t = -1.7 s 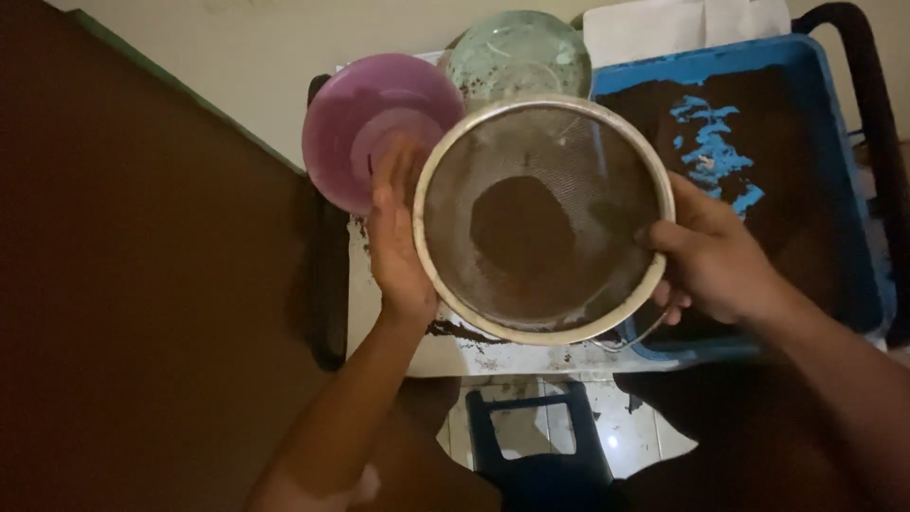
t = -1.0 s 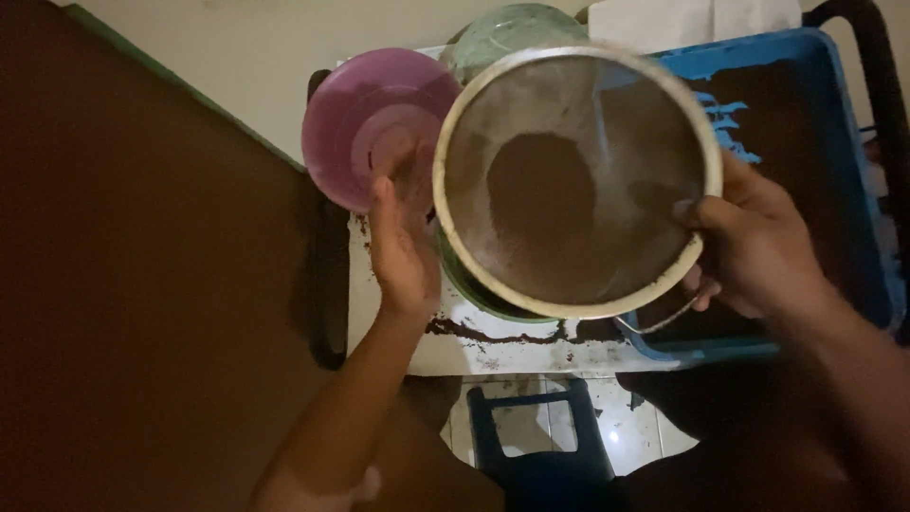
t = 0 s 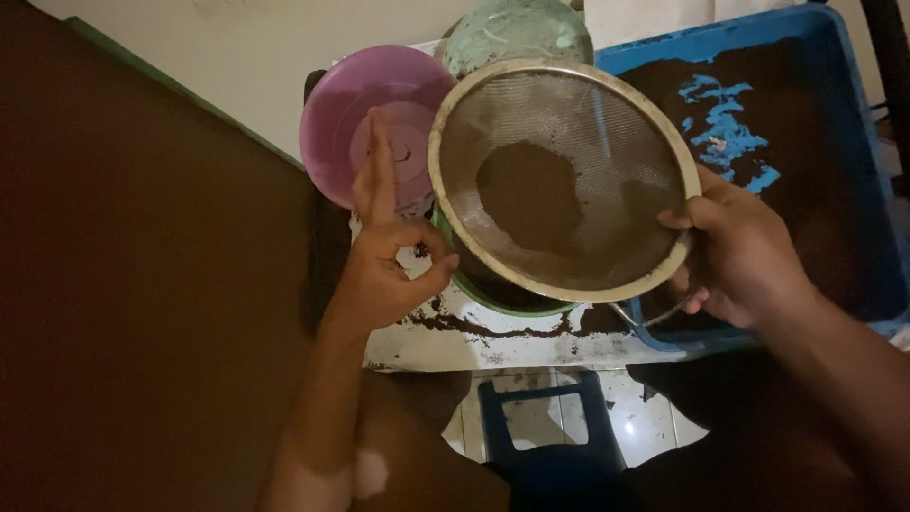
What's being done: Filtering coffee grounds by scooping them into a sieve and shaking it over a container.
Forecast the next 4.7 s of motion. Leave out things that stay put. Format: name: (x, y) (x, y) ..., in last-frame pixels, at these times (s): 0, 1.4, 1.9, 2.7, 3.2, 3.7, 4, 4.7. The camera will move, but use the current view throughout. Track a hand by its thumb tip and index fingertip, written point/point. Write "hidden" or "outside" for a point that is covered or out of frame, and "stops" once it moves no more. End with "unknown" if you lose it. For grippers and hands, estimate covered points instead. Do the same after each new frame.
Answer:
round metal mesh sieve: (564, 181) (575, 171) stops
left hand: (458, 261)/(441, 270) (480, 263)/(470, 255) (484, 271)/(492, 228) (468, 255)/(446, 262) (479, 272)/(470, 262) (480, 275)/(462, 278) (481, 286)/(480, 268) (472, 253)/(456, 255)
right hand: (678, 220)/(649, 163) (683, 218)/(659, 163) (687, 213)/(665, 164) (689, 215)/(670, 162) (682, 217)/(659, 166) stops

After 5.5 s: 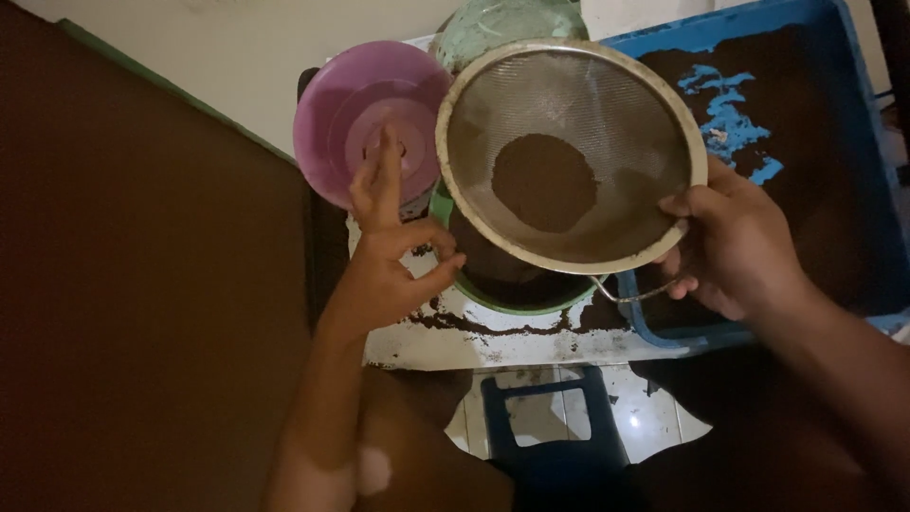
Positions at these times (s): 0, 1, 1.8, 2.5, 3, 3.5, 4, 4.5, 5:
round metal mesh sieve: (570, 156) (569, 160) (575, 145) (568, 157) (554, 153) (561, 168) (555, 177) (539, 184) (545, 199)
left hand: (462, 262)/(448, 263) (471, 277)/(463, 272) (486, 291)/(494, 215) (468, 266)/(454, 267) (354, 207)/(361, 143) (362, 198)/(379, 137) (356, 194)/(374, 141) (358, 186)/(371, 140) (362, 191)/(393, 152)
right hand: (677, 205)/(659, 155) (673, 203)/(658, 153) (673, 200)/(658, 156) (669, 203)/(652, 159) (645, 221)/(645, 159) (666, 221)/(657, 146) (655, 219)/(644, 148) (642, 212)/(631, 165) (654, 216)/(644, 181)

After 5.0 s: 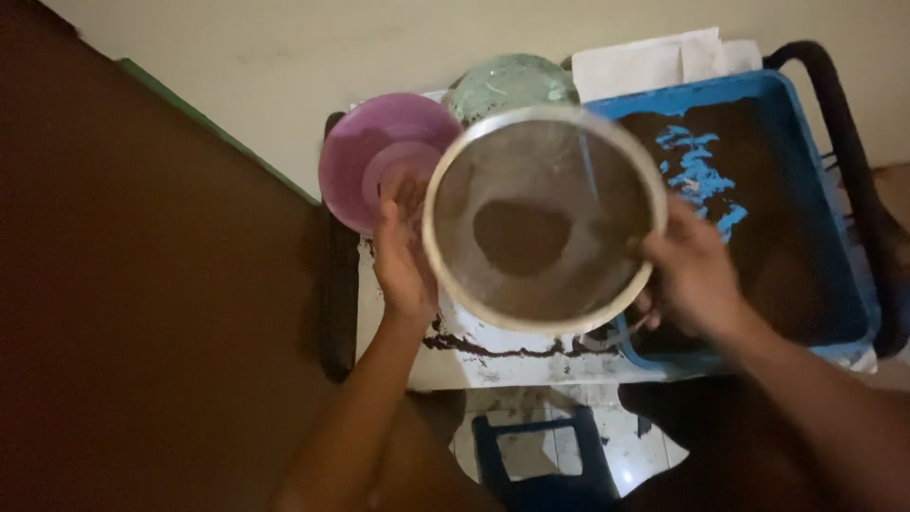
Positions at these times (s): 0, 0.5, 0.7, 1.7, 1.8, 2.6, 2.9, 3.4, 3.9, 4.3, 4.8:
round metal mesh sieve: (545, 219) (531, 232) (528, 238) (520, 232) (526, 231) (533, 230) (555, 185) (522, 219) (518, 219) (599, 155) (540, 187)
left hand: (383, 202)/(411, 168) (383, 204)/(409, 169) (379, 196)/(411, 166) (372, 202)/(401, 170) (368, 203)/(402, 165) (377, 197)/(408, 158) (386, 192)/(410, 157) (387, 194)/(405, 173) (369, 200)/(413, 160) (357, 197)/(396, 160) (358, 196)/(394, 163)
right hand: (641, 239)/(633, 208) (628, 244)/(615, 210) (633, 238)/(616, 209) (615, 251)/(604, 214) (617, 249)/(606, 208) (630, 239)/(617, 215) (644, 221)/(638, 186) (611, 244)/(603, 219) (607, 250)/(591, 200) (688, 213)/(658, 154) (637, 230)/(624, 185)

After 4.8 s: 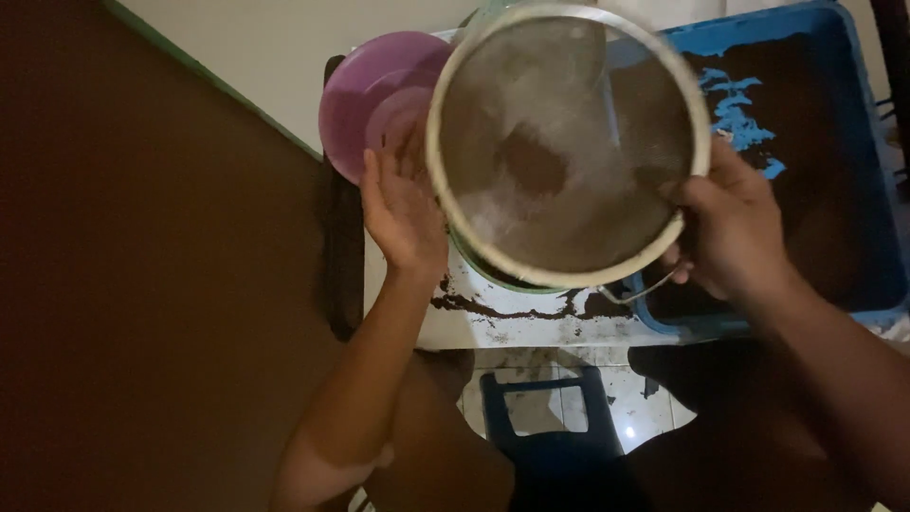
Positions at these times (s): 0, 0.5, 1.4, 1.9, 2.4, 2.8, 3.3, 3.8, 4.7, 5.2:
round metal mesh sieve: (567, 145) (548, 193) (582, 140) (581, 132) (566, 144) (557, 167) (545, 189) (574, 139) (569, 141) (560, 162)
left hand: (369, 157)/(407, 120) (378, 158)/(423, 122) (386, 159)/(426, 121) (386, 160)/(416, 119) (376, 157)/(402, 121) (379, 161)/(418, 119) (383, 163)/(421, 121) (480, 245)/(489, 193) (506, 249)/(493, 207) (387, 158)/(412, 111)
right hand: (677, 192)/(664, 141) (651, 211)/(633, 156) (669, 201)/(667, 132) (673, 197)/(671, 129) (660, 194)/(655, 153) (664, 201)/(651, 141) (648, 212)/(627, 170) (673, 189)/(655, 161) (665, 193)/(659, 154) (659, 198)/(643, 171)

